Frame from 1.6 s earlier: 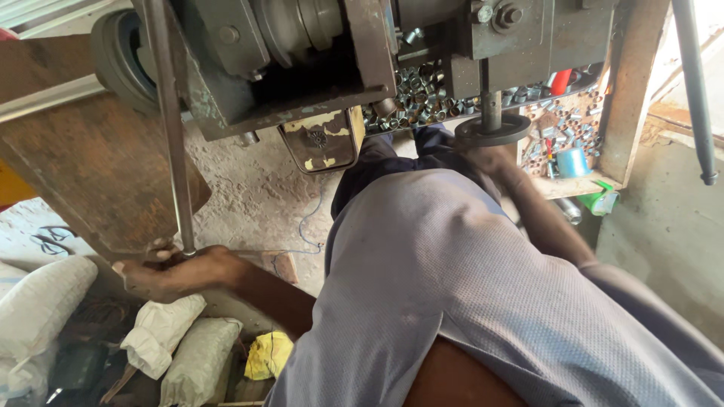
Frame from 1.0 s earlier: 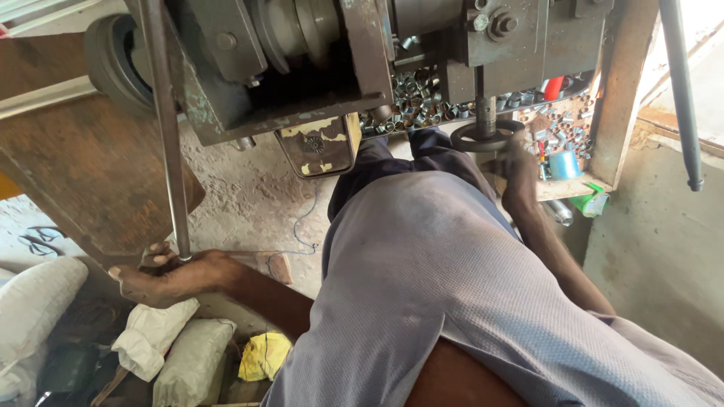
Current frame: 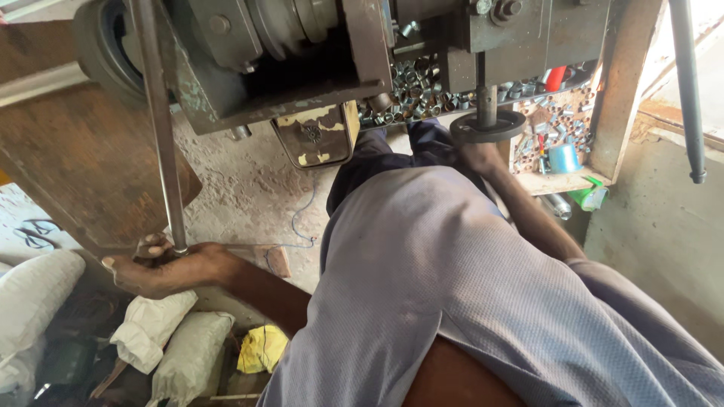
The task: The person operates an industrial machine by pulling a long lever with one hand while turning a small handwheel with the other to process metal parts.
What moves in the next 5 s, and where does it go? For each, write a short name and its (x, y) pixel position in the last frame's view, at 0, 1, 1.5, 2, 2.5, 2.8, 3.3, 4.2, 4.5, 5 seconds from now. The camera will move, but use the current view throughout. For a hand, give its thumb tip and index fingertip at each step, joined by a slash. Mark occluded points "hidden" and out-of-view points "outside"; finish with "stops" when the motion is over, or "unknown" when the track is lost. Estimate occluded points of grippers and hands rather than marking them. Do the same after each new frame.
right hand: (459, 137)/(458, 145) (512, 137)/(503, 121) (551, 109)/(504, 121) (553, 107)/(503, 121) (477, 136)/(474, 141) (449, 152)/(457, 163) (477, 155)/(474, 153) (552, 110)/(503, 120) (551, 109)/(502, 122) (508, 139)/(497, 139)

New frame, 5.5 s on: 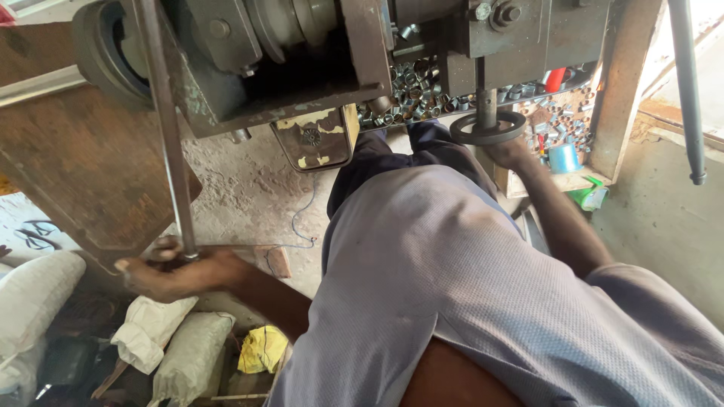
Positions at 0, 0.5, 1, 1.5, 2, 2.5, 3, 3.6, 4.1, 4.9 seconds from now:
left hand: (134, 259)/(137, 250) (109, 266)/(122, 254) (107, 267)/(126, 257) (110, 270)/(129, 256) (119, 263)/(126, 248) (106, 265)/(120, 255) (104, 270)/(126, 260) (109, 269)/(119, 256) (116, 273)/(127, 257) (110, 265)/(117, 251)
right hand: (473, 134)/(462, 130) (466, 141)/(462, 130) (552, 111)/(502, 121) (509, 126)/(489, 144) (474, 161)/(467, 173) (451, 157)/(455, 164) (509, 133)/(481, 151) (548, 109)/(499, 122) (469, 135)/(468, 138) (472, 153)/(468, 146)

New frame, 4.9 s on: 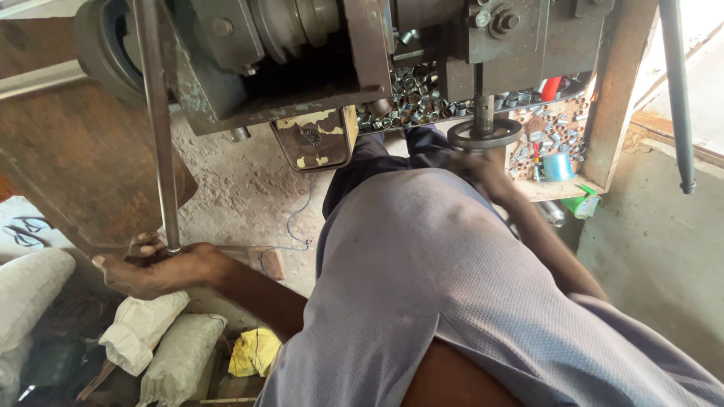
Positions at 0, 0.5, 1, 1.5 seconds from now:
right hand: (467, 158)/(463, 151) (482, 143)/(476, 139) (543, 119)/(496, 131) (470, 139)/(466, 147)

